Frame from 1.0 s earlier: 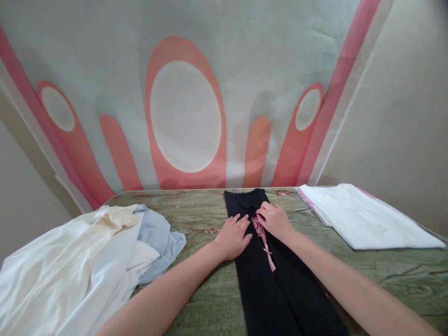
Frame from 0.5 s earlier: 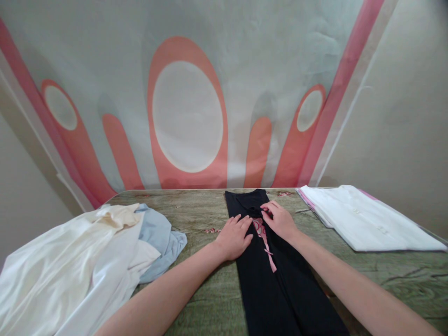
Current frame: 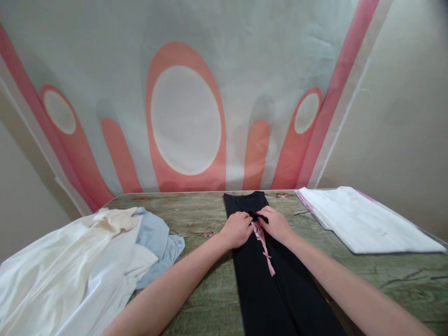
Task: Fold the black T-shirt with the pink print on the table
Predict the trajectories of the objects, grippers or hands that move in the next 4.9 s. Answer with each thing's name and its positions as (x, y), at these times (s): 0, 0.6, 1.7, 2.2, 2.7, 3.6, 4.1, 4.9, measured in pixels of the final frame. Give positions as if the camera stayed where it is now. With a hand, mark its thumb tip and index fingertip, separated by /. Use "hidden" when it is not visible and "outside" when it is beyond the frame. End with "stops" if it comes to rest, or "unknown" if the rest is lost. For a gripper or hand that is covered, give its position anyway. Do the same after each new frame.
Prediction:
left hand: (255, 226)/(254, 222) (260, 221)/(255, 218) (251, 200)/(250, 198) (253, 200)/(255, 197) (245, 200)/(248, 195) (244, 196)/(244, 188) (247, 202)/(251, 200) (248, 210)/(250, 211)
right hand: (260, 217)/(255, 215) (264, 212)/(261, 212) (271, 209)/(269, 211) (268, 209)/(265, 209) (258, 221)/(252, 215) (267, 214)/(263, 210) (267, 216)/(258, 213) (268, 220)/(256, 220)

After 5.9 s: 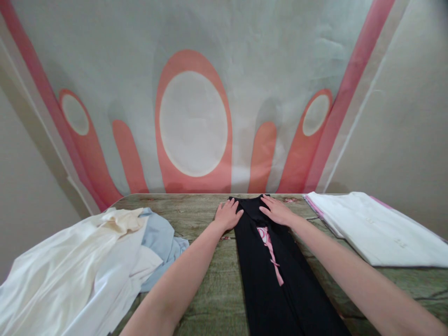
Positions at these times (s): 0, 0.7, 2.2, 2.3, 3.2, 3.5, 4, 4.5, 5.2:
left hand: (243, 211)/(239, 202) (226, 204)/(229, 197) (259, 219)/(255, 223) (254, 214)/(253, 216) (260, 234)/(258, 216) (267, 274)/(272, 248) (252, 236)/(256, 226) (254, 238)/(255, 226) (255, 239)/(255, 227)
right hand: (261, 209)/(261, 199) (263, 210)/(263, 200) (278, 229)/(267, 225) (278, 229)/(267, 225) (275, 235)/(266, 219) (273, 239)/(267, 224) (270, 234)/(265, 237) (259, 228)/(257, 231) (259, 227)/(259, 231)

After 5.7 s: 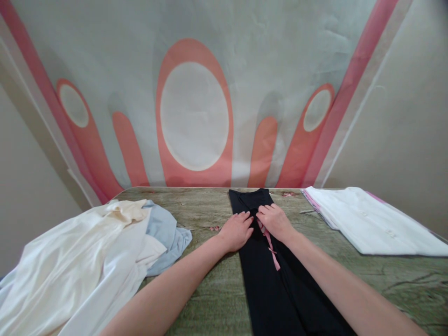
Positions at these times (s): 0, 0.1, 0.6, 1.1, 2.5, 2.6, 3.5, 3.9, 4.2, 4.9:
left hand: (254, 229)/(255, 218) (253, 229)/(256, 219) (253, 229)/(256, 220) (252, 231)/(256, 223) (251, 229)/(257, 223) (255, 225)/(259, 218) (259, 212)/(262, 210) (254, 209)/(257, 209) (251, 204)/(254, 202) (244, 195)/(242, 196)
right hand: (260, 217)/(260, 219) (260, 217)/(260, 220) (263, 215)/(261, 217) (263, 217)/(261, 217) (265, 214)/(261, 209) (265, 213)/(261, 211) (269, 207)/(266, 207) (269, 209)/(262, 208) (266, 216)/(257, 213) (266, 216)/(258, 211)

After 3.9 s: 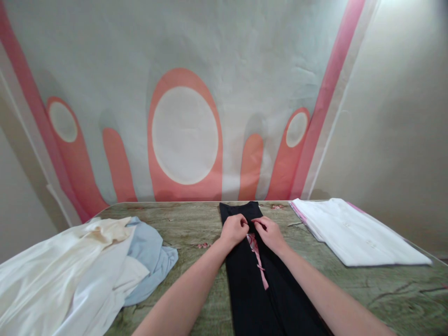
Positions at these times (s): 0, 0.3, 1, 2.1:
left hand: (244, 225)/(247, 224) (240, 220)/(244, 217) (235, 210)/(233, 211) (244, 221)/(243, 214)
right hand: (258, 224)/(251, 223) (255, 232)/(247, 228) (256, 231)/(248, 226) (262, 220)/(254, 214)

